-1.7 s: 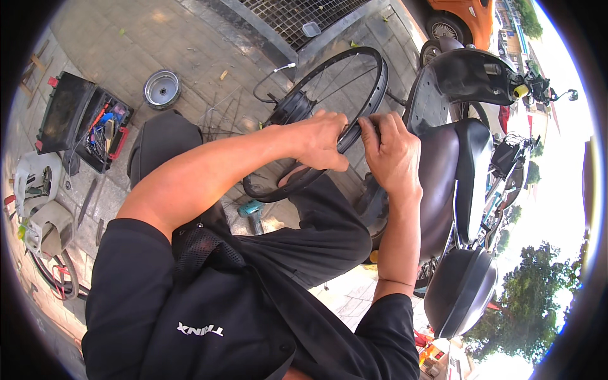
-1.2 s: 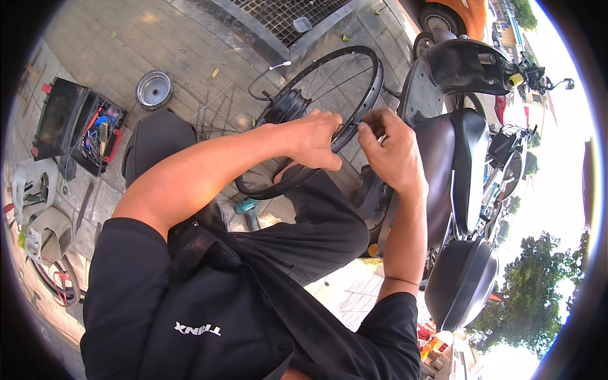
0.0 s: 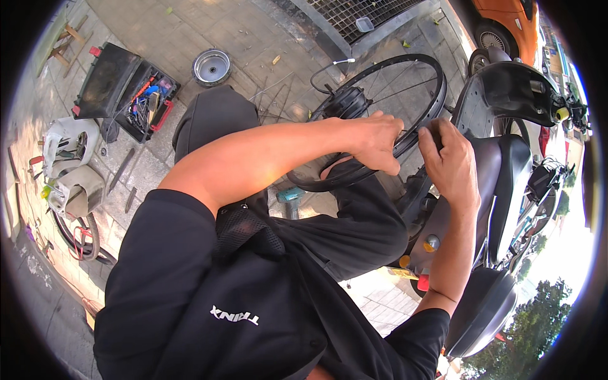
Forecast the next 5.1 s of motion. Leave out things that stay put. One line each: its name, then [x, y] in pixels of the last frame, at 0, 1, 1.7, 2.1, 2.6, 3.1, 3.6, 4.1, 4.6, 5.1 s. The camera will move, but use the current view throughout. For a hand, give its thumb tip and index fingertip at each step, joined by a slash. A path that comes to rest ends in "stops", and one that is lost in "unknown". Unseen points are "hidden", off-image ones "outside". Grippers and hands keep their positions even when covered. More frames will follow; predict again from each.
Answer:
black wheel rim with hub motor: [366, 114] [368, 109] [358, 98] [384, 93] [391, 103] [378, 105] stops
thin black wheel spoke: hidden hidden hidden hidden hidden [354, 129] [343, 116] [344, 115] [342, 110] [330, 100]
left hand: [389, 167]/[386, 140] [381, 150]/[383, 122] [359, 96]/[367, 66] [379, 122]/[380, 71] [379, 113]/[392, 78] [371, 98]/[391, 76] [370, 97]/[388, 73] [370, 98]/[389, 76] [371, 100]/[389, 76] [379, 105]/[392, 81]
right hand: [426, 128]/[437, 140] [422, 104]/[427, 124] [302, 170]/[302, 166] [290, 166]/[289, 162] [300, 174]/[297, 169] [368, 156]/[361, 147] [355, 147]/[349, 135] [357, 145]/[351, 133] [354, 135]/[348, 124] [364, 118]/[359, 104]

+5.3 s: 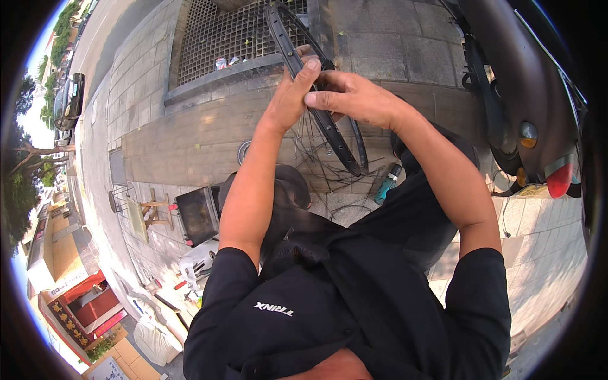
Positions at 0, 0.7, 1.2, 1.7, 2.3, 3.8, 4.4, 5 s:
thin black wheel spoke: [322, 105] [307, 107] [305, 108] [303, 113] [296, 107] hidden [323, 113] hidden
left hand: [310, 63]/[310, 52] [301, 101]/[306, 102] [298, 105]/[304, 107] [296, 114]/[300, 115] [285, 108]/[289, 107] [362, 140]/[345, 129] [337, 147]/[324, 127] [354, 142]/[331, 121]
right hand: [314, 97]/[314, 90] [340, 95]/[341, 90] [345, 85]/[346, 80] [344, 84]/[345, 80] [335, 87]/[337, 84] [306, 54]/[318, 68] [340, 120]/[343, 123] [325, 105]/[324, 112]

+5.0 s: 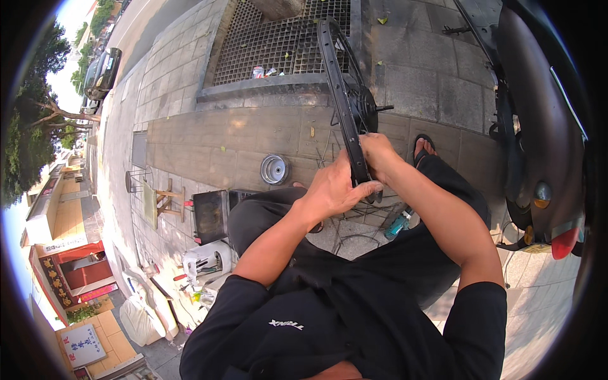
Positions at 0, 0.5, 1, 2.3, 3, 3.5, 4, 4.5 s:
black wheel rim with hub motor: [351, 109] [359, 109] [359, 111] [357, 86] [361, 87] [367, 89] [376, 95] [373, 92]
left hand: [375, 182]/[357, 156] [365, 148]/[342, 99] [357, 149]/[355, 121] [346, 150]/[339, 127] [348, 153]/[338, 130] [349, 152]/[341, 127] stops
right hand: [353, 138]/[351, 146] [360, 130]/[347, 138] [354, 132]/[347, 142] [345, 117]/[343, 122] [346, 114]/[346, 124] stops

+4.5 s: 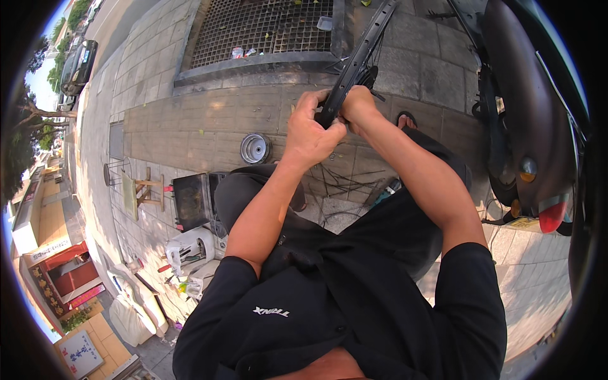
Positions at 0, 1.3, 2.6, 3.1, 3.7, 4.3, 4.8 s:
black wheel rim with hub motor: [359, 65] [312, 107] [294, 83] [302, 79] stops
left hand: [339, 122]/[332, 97] [319, 121]/[321, 87] [301, 92]/[296, 74] [331, 75]/[324, 62] [346, 60]/[340, 48] [354, 60]/[345, 51] [349, 62]/[345, 47]
right hand: [330, 91]/[333, 99] [301, 104]/[309, 117] [344, 172]/[343, 167] [396, 120]/[397, 116] [316, 55]/[311, 48] [317, 58]/[315, 50] [304, 60]/[320, 51]

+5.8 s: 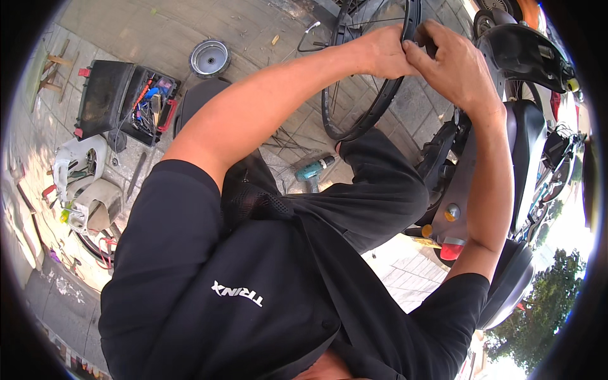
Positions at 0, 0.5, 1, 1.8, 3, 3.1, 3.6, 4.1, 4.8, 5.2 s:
black wheel rim with hub motor: [369, 52] [372, 77] [360, 80] [379, 78] [368, 49] [368, 49] [364, 45] [359, 43] [361, 43] [324, 36]
thin black wheel spoke: hidden hidden hidden hidden [373, 74] [373, 69] [359, 62] [349, 59] [333, 58] [319, 65]
left hand: [420, 71]/[419, 53] [411, 66]/[406, 55] [390, 55]/[398, 58] [396, 50]/[393, 26] [351, 33]/[351, 18] [349, 32]/[350, 18] [345, 28]/[345, 13] [344, 27]/[342, 13] [347, 28]/[346, 15] [348, 23]/[346, 13]
right hand: [411, 39]/[429, 47] [418, 41]/[432, 52] [416, 41]/[426, 46] [308, 146]/[305, 140] [372, 71]/[366, 69] [369, 67]/[363, 65] [354, 60]/[349, 59] [344, 56]/[339, 56] [347, 51]/[336, 51] [345, 67]/[339, 72]

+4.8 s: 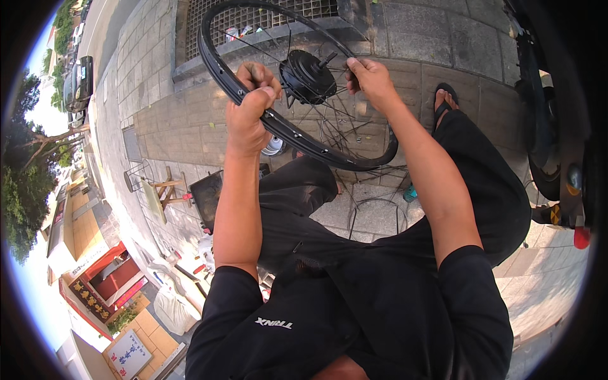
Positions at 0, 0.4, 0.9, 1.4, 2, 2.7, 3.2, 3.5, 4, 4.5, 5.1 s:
black wheel rim with hub motor: [301, 82] [303, 80] [298, 85] [299, 84] [301, 75] [305, 106] [318, 121] [314, 128] [306, 124] [315, 116] [312, 118]
thin black wheel spoke: [346, 77] [346, 90] [339, 94] [332, 97] hidden hidden hidden hidden hidden hidden hidden
left hand: [267, 94]/[263, 78] [272, 82]/[266, 73] [274, 76]/[268, 72] [272, 84]/[265, 76] [227, 53]/[262, 59] [245, 71]/[250, 39] [265, 80]/[271, 41] [265, 94]/[291, 85] [255, 97]/[290, 93] [253, 94]/[290, 96] [244, 100]/[279, 106]
right hand: [349, 61]/[343, 68] [367, 74]/[371, 80] [344, 103]/[348, 98] [334, 102]/[340, 99] [375, 125]/[375, 132] [373, 149]/[367, 145] [353, 165]/[346, 173] [331, 159]/[326, 174] [321, 135]/[317, 137] [346, 143]/[329, 136] [342, 157]/[335, 154]

